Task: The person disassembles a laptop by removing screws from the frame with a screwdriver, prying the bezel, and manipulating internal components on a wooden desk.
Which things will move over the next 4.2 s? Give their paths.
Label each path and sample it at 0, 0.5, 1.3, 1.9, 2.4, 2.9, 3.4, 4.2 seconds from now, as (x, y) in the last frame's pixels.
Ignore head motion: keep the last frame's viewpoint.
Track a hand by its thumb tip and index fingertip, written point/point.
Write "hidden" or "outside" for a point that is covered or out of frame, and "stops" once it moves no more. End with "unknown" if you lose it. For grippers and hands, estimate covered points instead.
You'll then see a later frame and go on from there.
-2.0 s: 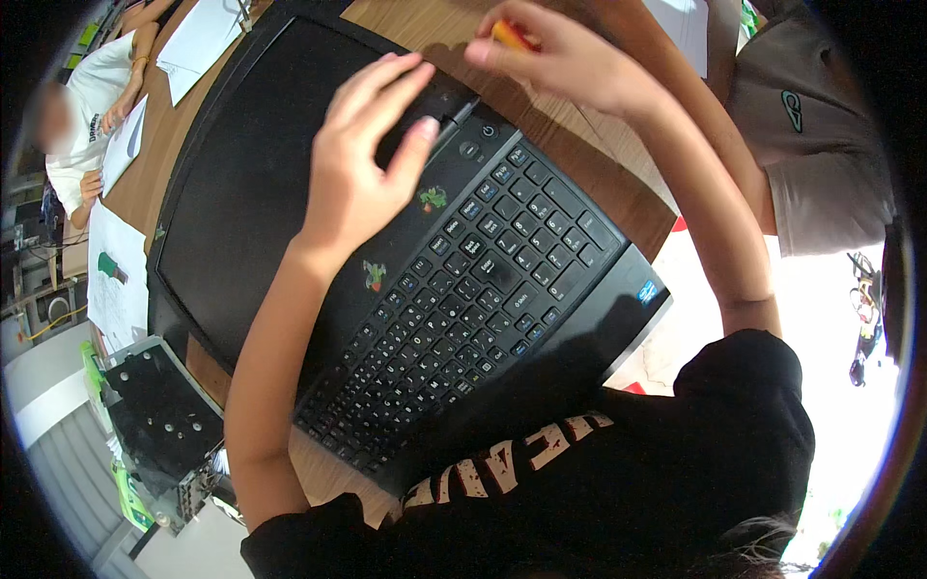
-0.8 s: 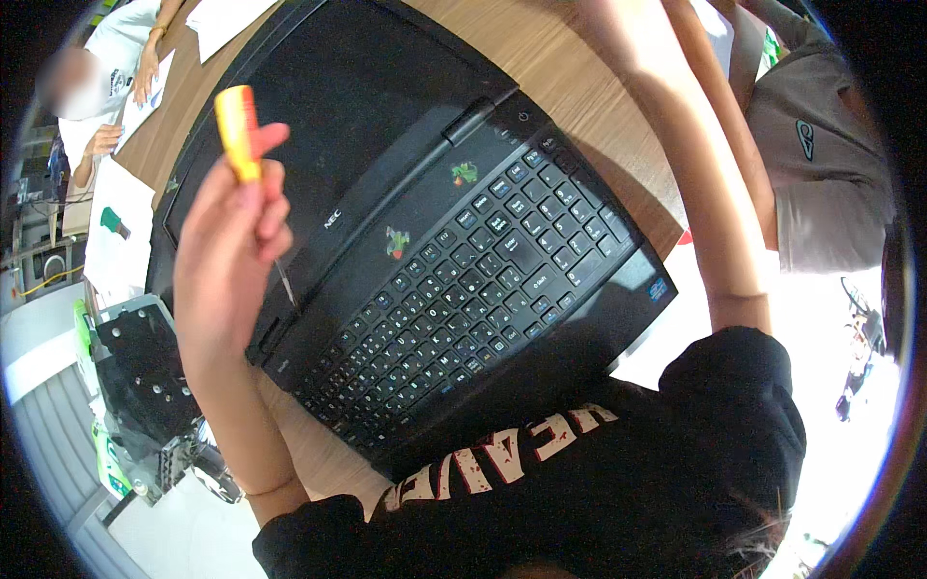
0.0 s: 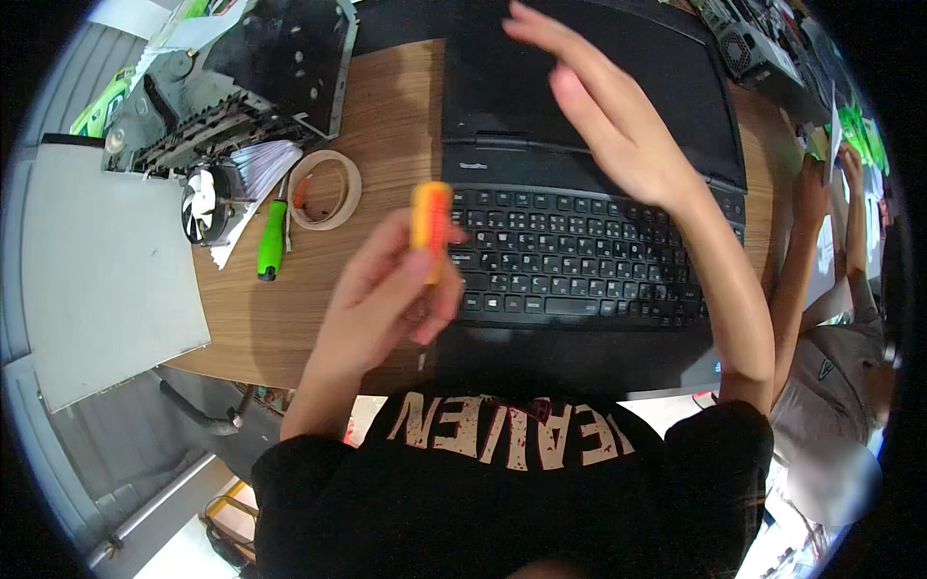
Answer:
yellow and red screwdriver: (429, 243) (387, 214) (681, 137) (705, 169) (733, 177) (758, 228) (764, 237) (777, 247)
black plastic screen bezel: (623, 156) (623, 156) (623, 156) (623, 156) (623, 156) (623, 156) (623, 156) (651, 135)
left hand: (425, 250)/(461, 234) (393, 236)/(397, 208) (339, 207)/(333, 199) (335, 202)/(329, 197) (338, 222)/(338, 207) (467, 190)/(479, 175) (334, 184)/(332, 177) (487, 7)/outside
right hand: (563, 67)/(524, 24) (413, 96)/(401, 65) (736, 89)/(678, 100) (752, 126)/(708, 136) (781, 150)/(739, 148) (795, 211)/(765, 204) (798, 221)/(771, 213) (811, 234)/(787, 228)

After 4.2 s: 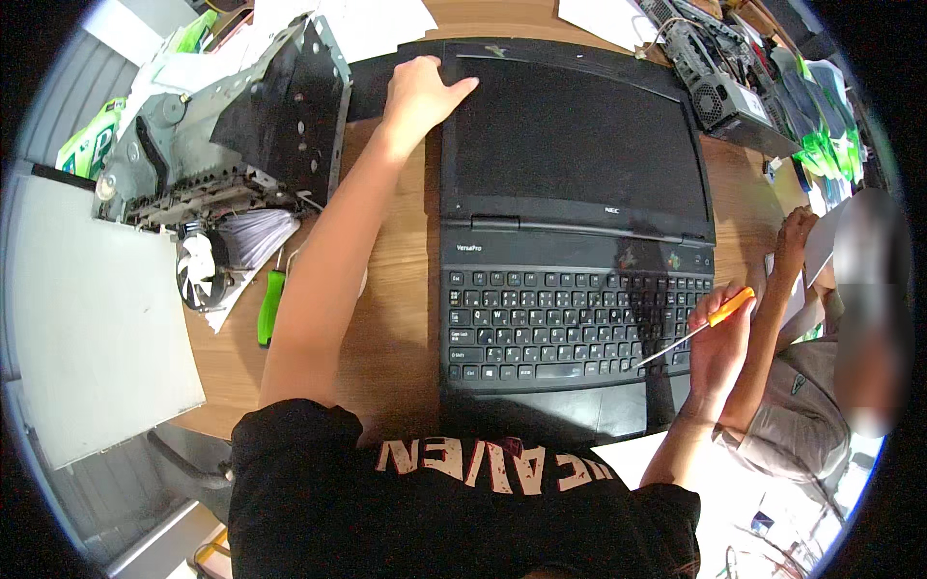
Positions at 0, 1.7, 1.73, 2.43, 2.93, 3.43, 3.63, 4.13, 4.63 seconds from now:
yellow and red screwdriver: (720, 314) (550, 239) (543, 239) (549, 239) (546, 209) (626, 130) (646, 75) (713, 78) (605, 247)
black plastic screen bezel: (611, 210) (597, 213) (592, 207) (600, 211) (592, 198) (585, 141) (536, 55) (628, 22) (589, 209)
left hand: (470, 83)/(437, 64) (450, 69)/(459, 62) (444, 70)/(451, 64) (423, 76)/(418, 59) (431, 75)/(426, 61) (425, 74)/(446, 50) (412, 60)/(427, 32) (440, 45)/(450, 30) (337, 254)/(356, 229)
right hand: (754, 301)/(730, 297) (557, 232)/(549, 202) (554, 231)/(545, 201) (566, 233)/(562, 208) (549, 234)/(561, 192) (614, 173)/(608, 127) (650, 96)/(642, 74) (676, 69)/(679, 46) (588, 245)/(576, 210)

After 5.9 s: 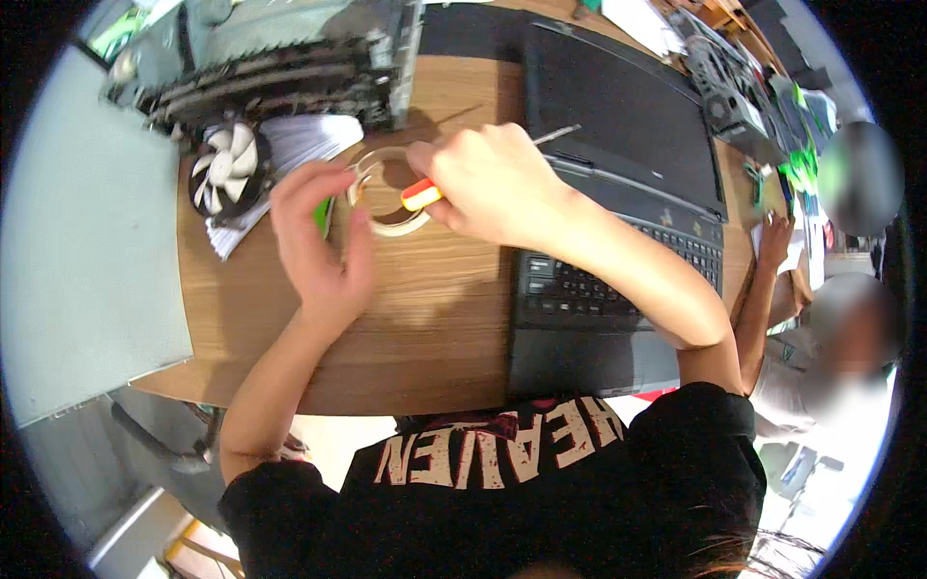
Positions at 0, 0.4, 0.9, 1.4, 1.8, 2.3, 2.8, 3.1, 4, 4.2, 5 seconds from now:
yellow and red screwdriver: (424, 193) (640, 192) (710, 374) (638, 395) (622, 442) (623, 426) (391, 184) (676, 397) (660, 412) (754, 331) (705, 81)
black NEC laptop: (630, 210) (630, 210) (639, 221) (612, 224) (590, 205) (608, 216) (633, 237) (633, 237) (660, 266) (662, 229) (608, 128)
black plastic screen bezel: (659, 174) (659, 174) (660, 179) (630, 163) (597, 155) (618, 163) (640, 186) (640, 186) (672, 231) (653, 198) (597, 134)
left hand: (358, 208)/(350, 180) (555, 83)/(529, 31) (517, 41)/(467, 42) (460, 34)/(424, 43) (455, 52)/(444, 68) (460, 66)/(439, 73) (299, 260)/(304, 227) (609, 49)/(597, 35) (741, 73)/(699, 28) (692, 28)/(650, 15) (657, 189)/(639, 193)
right hand: (446, 190)/(444, 167) (639, 197)/(655, 184) (706, 353)/(712, 348) (652, 365)/(662, 368) (627, 406)/(637, 411) (615, 380)/(628, 382) (415, 183)/(413, 173) (657, 384)/(662, 376) (649, 382)/(659, 360) (734, 314)/(722, 302) (690, 80)/(704, 85)

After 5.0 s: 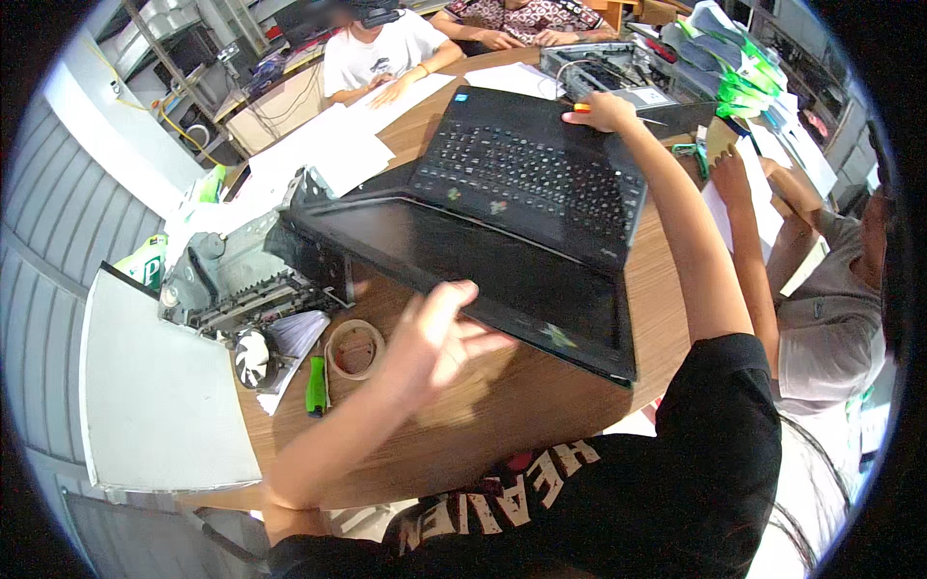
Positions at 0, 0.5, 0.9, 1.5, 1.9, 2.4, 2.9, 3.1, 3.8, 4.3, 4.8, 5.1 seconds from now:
yellow and red screwdriver: (582, 107) (552, 92) (533, 116) (505, 173) (514, 426) (502, 396) (510, 445) (511, 448) (508, 442) (525, 442) (524, 455) (530, 448)
black NEC laptop: (500, 224) (530, 251) (527, 248) (525, 269) (504, 301) stops
black plastic screen bezel: (495, 234) (538, 254) (551, 252) (539, 259) (525, 275) (510, 271) (522, 260) (526, 259) (521, 274) (524, 279) (524, 414) (523, 414)
left hand: (466, 282)/(491, 281) (605, 404)/(618, 416) (628, 404)/(638, 425) (622, 415)/(629, 425) (476, 475)/(489, 465) (443, 429)/(426, 396) (449, 439)/(426, 396) (443, 439)/(419, 396) (442, 439)/(441, 415) (433, 437)/(435, 405) (444, 439)/(442, 387) (447, 443)/(440, 391)
right hand: (566, 120)/(588, 109) (537, 105)/(546, 90) (515, 126)/(531, 118) (510, 188)/(508, 174) (510, 432)/(500, 390) (489, 431)/(496, 393) (513, 428)/(491, 403) (514, 432)/(492, 407) (501, 435)/(482, 404) (506, 432)/(498, 402) (506, 424)/(507, 402) (509, 433)/(508, 404)

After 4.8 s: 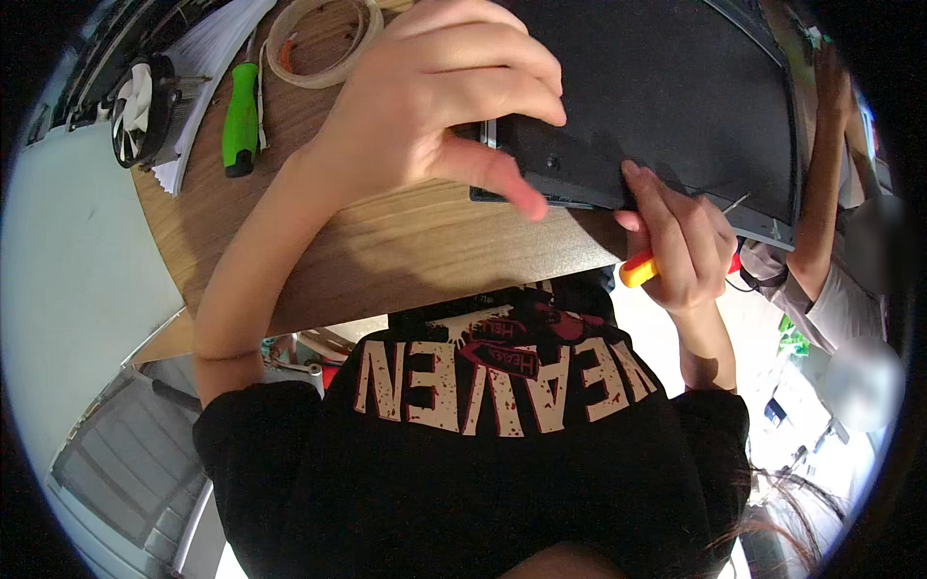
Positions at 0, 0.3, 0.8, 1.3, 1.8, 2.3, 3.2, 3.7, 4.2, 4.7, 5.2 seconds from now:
yellow and red screwdriver: (642, 269) (656, 261) hidden outside outside outside outside hidden (706, 307) (699, 281) (698, 267)
black plastic screen bezel: (637, 195) (637, 195) (667, 196) (670, 185) (676, 187) (677, 185) (675, 189) (664, 208) (685, 200) stops
tiny metal screw: hidden hidden hidden hidden hidden (321, 41) (319, 46) outside hidden hidden hidden
left hand: (548, 221)/(553, 102) (557, 232)/(533, 112) (554, 248)/(532, 128) (549, 256)/(544, 132) (547, 258)/(546, 133) (548, 259)/(548, 136) (549, 256)/(551, 137) (538, 235)/(538, 111) (568, 228)/(541, 99) (556, 239)/(535, 108) (558, 237)/(539, 98)

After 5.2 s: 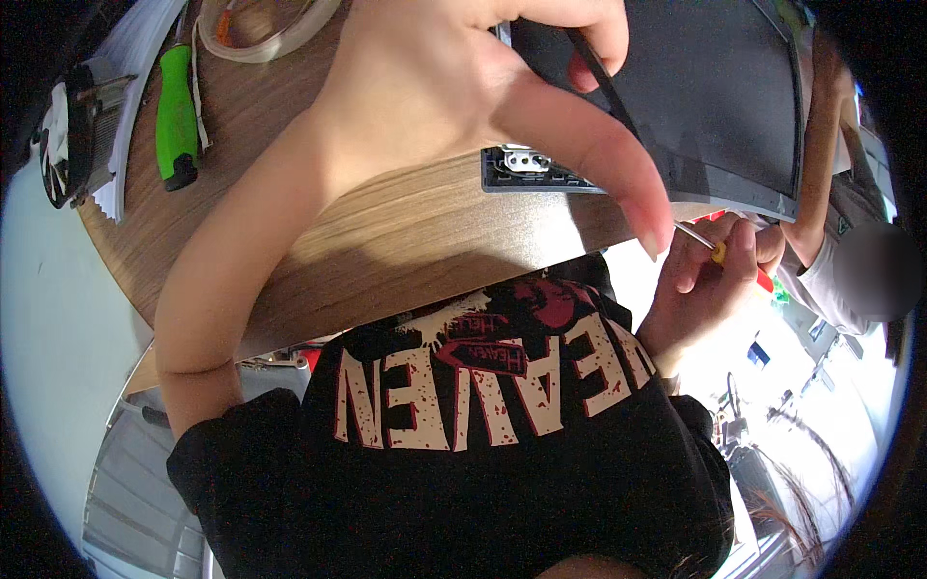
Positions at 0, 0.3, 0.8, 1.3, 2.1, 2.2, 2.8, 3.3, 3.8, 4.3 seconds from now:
yellow and red screwdriver: (720, 253) (719, 252) (718, 253) (715, 256) (801, 313) (804, 322) (797, 295) (769, 362) (750, 378) (758, 367)
black plastic screen bezel: (717, 185) (713, 184) (708, 182) (709, 188) (707, 191) (707, 192) (716, 202) (735, 231) (746, 239) (715, 210)
left hand: (599, 245)/(577, 65) (569, 219)/(573, 62) (581, 236)/(582, 75) (560, 241)/(578, 76) (561, 238)/(576, 73) (566, 238)/(580, 73) (594, 209)/(579, 71) (623, 185)/(581, 68) (663, 176)/(601, 58) (652, 178)/(594, 58)
right hand: (753, 220)/(741, 245) (749, 214)/(740, 242) (751, 222)/(742, 246) (745, 223)/(740, 247) (732, 255)/(771, 252) (737, 264)/(784, 249) (836, 455)/(832, 289) (791, 416)/(856, 368) (681, 440)/(831, 391) (685, 416)/(821, 340)

